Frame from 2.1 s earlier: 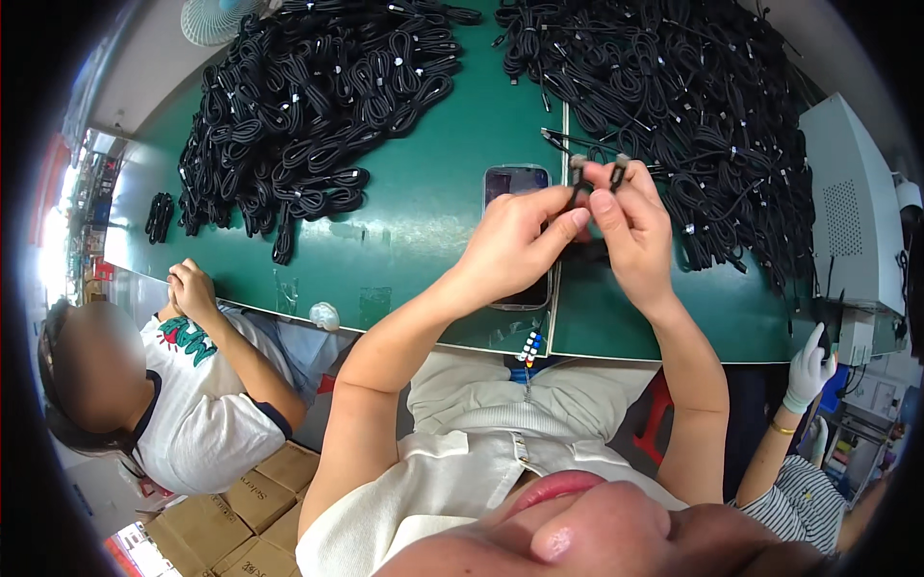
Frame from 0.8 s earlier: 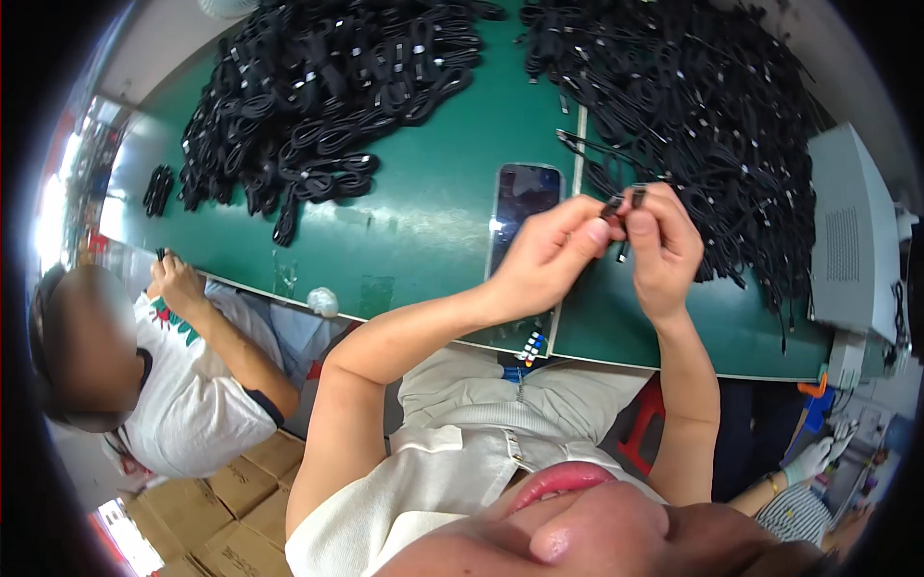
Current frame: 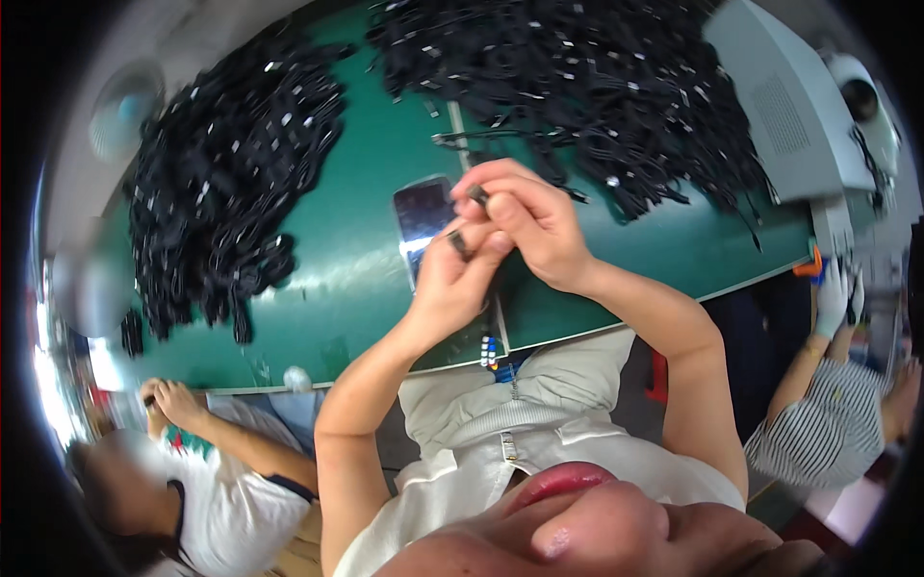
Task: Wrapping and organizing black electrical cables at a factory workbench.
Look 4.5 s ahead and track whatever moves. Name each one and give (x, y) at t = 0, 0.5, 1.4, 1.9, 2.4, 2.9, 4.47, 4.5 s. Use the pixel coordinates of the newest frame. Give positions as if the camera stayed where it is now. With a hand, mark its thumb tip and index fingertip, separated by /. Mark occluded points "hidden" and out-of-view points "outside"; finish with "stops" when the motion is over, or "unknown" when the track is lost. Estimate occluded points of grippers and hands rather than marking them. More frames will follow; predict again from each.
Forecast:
coiled black cable: (478, 238) (758, 125) hidden hidden hidden hidden hidden hidden
coiled black cable: hidden hidden (398, 170) (429, 162) (441, 147) (430, 165) (428, 153) (428, 153)
left hand: (507, 239)/(513, 235) (397, 244)/(390, 205) (356, 181)/(367, 139) (396, 181)/(390, 161) (407, 177)/(413, 161) (395, 194)/(385, 164) (378, 172)/(380, 159) (378, 171)/(381, 159)
right hand: (493, 200)/(473, 201) (765, 102)/(749, 93) (446, 195)/(421, 166) (475, 159)/(463, 141) (484, 128)/(475, 128) (471, 147)/(465, 140) (472, 140)/(465, 150) (473, 138)/(466, 148)

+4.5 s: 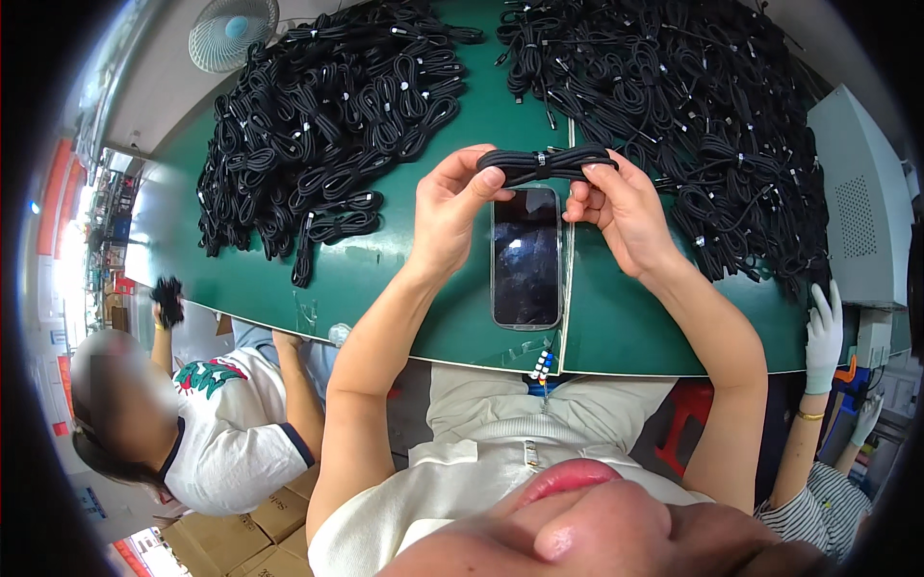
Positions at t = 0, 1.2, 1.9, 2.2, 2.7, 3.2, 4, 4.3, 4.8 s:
coiled black cable: (544, 163) (549, 192) (554, 213) (547, 211) (545, 219) (557, 215) (561, 241) (568, 253) (558, 245)
left hand: (492, 166)/(496, 154) (512, 177)/(528, 178) (529, 203)/(535, 183) (519, 195)/(528, 192) (543, 227)/(540, 220) (547, 216)/(542, 202) (541, 211)/(545, 193) (542, 207)/(552, 199) (551, 215)/(552, 192)
right hand: (589, 162)/(580, 169) (558, 210)/(554, 167) (552, 216)/(543, 197) (545, 208)/(539, 198) (560, 211)/(559, 207) (560, 222)/(559, 205) (559, 222)/(551, 214) (563, 227)/(554, 219) (577, 199)/(565, 207)

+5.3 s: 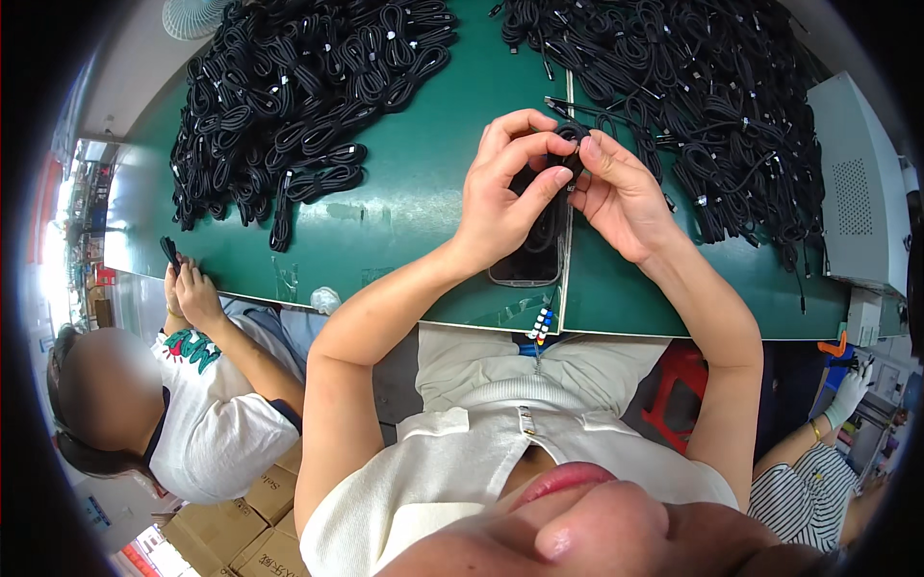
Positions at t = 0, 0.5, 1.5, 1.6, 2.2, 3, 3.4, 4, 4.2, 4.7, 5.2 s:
coiled black cable: (556, 182) (558, 173) (545, 172) (523, 154) (515, 150) (530, 148) (495, 166) (473, 152) (518, 205) (560, 216) (565, 233)
left hand: (566, 177)/(563, 149) (563, 175)/(552, 150) (529, 132)/(557, 132) (488, 110)/(529, 103) (485, 116)/(513, 99) (484, 128)/(555, 115) (426, 96)/(490, 119) (407, 84)/(473, 107) (493, 130)/(548, 157) (591, 203)/(594, 185) (581, 202)/(597, 190)
right hand: (591, 137)/(575, 143) (594, 135)/(566, 140) (558, 168)/(550, 129) (562, 172)/(557, 125) (540, 198)/(551, 163) (560, 175)/(571, 159) (538, 219)/(550, 209) (586, 149)/(587, 146) (589, 153)/(582, 141) (575, 182)/(571, 134) (579, 176)/(549, 184)

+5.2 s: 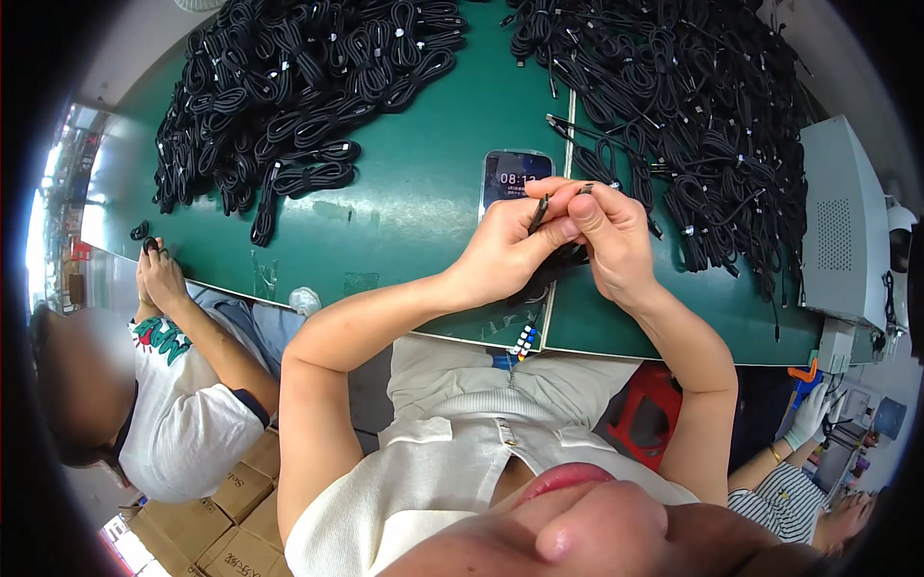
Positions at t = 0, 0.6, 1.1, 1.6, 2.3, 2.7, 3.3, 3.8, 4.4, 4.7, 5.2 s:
smartphone with beaded charm: (515, 216) (515, 216) (515, 216) (515, 216) (515, 224) (505, 139) (500, 129) stops
coiled black cable: (560, 255) (575, 226) (560, 225) (801, 193) hidden hidden hidden hidden hidden hidden hidden
coiled black cable: hidden hidden hidden hidden hidden hidden hidden (550, 329) (536, 319) (537, 307) (567, 355)
left hand: (579, 226)/(594, 215) (576, 217)/(587, 221) (562, 217)/(580, 205) (578, 244)/(594, 186) (531, 311)/(536, 233) (520, 200)/(523, 145) (426, 107)/(395, 62) (558, 327)/(562, 291) (545, 338)/(544, 307) (539, 322)/(537, 295) (560, 360)/(570, 313)
right hand: (583, 202)/(550, 206) (598, 191)/(558, 178) (584, 199)/(540, 196) (825, 172)/(807, 162) (705, 193)/(719, 167) (679, 202)/(682, 176) (656, 231)/(657, 203) (595, 294)/(554, 275) (556, 314)/(557, 298) (569, 304)/(571, 298) (605, 315)/(594, 302)

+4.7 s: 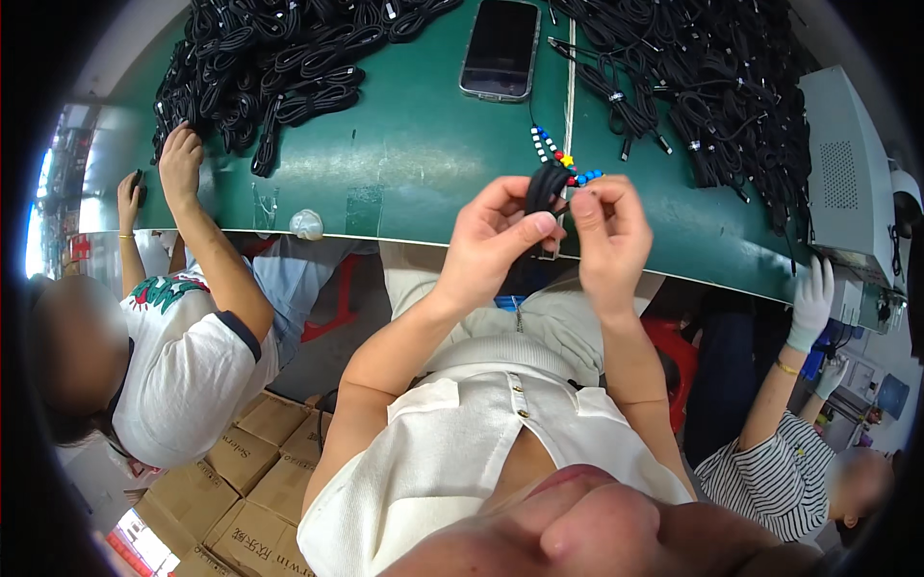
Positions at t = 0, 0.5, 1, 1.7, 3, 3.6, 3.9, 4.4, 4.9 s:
coiled black cable: (546, 202) (578, 246) (563, 252) (475, 193) (538, 197) (553, 212) (553, 231) (613, 234) (635, 261)
left hand: (548, 216)/(544, 192) (574, 252)/(581, 208) (576, 218)/(586, 208) (404, 87)/(466, 105) (605, 199)/(603, 186) (644, 223)/(618, 202) (630, 140)/(625, 117) (626, 217)/(631, 210) (637, 253)/(640, 239)
right hand: (579, 194)/(580, 193) (619, 186)/(605, 180) (602, 211)/(565, 199) (558, 210)/(551, 172) (644, 203)/(638, 183) (642, 224)/(635, 180) (615, 236)/(605, 201) (710, 216)/(644, 158) (697, 266)/(636, 235)

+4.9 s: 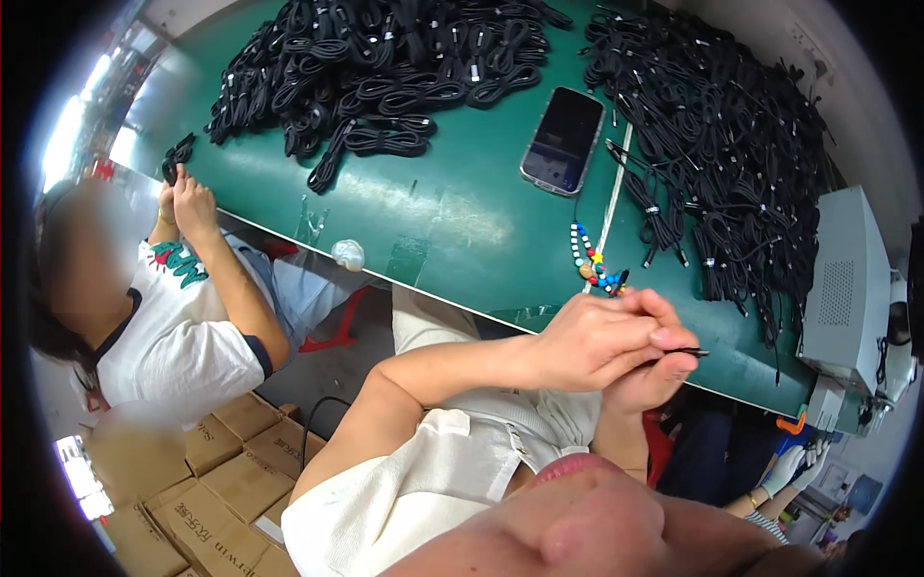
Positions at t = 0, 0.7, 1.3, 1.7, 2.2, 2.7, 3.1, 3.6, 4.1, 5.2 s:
coiled black cable: (635, 353) (715, 361) (781, 364) (781, 364) (781, 364) (781, 364) (781, 364) (781, 364) hidden hidden
coiled black cable: (388, 143) (409, 151) (636, 286) (637, 306) (661, 316) (633, 323) (617, 347) (606, 379) (595, 399) (547, 371)
left hand: (647, 354)/(651, 342) (397, 166)/(390, 141) (632, 280)/(642, 278) (631, 307)/(641, 283) (656, 318)/(660, 292) (619, 312)/(630, 284) (604, 310)/(610, 280) (615, 347)/(621, 322) (600, 363)/(615, 342) (573, 340)/(578, 348)
right hand: (693, 372)/(650, 339) (737, 281)/(757, 263) (680, 331)/(698, 315) (723, 337)/(737, 326) (695, 326)/(690, 297) (643, 315)/(661, 292) (643, 339)/(668, 312) (632, 371)/(624, 360) (624, 389)/(613, 373) (597, 324)/(580, 311)

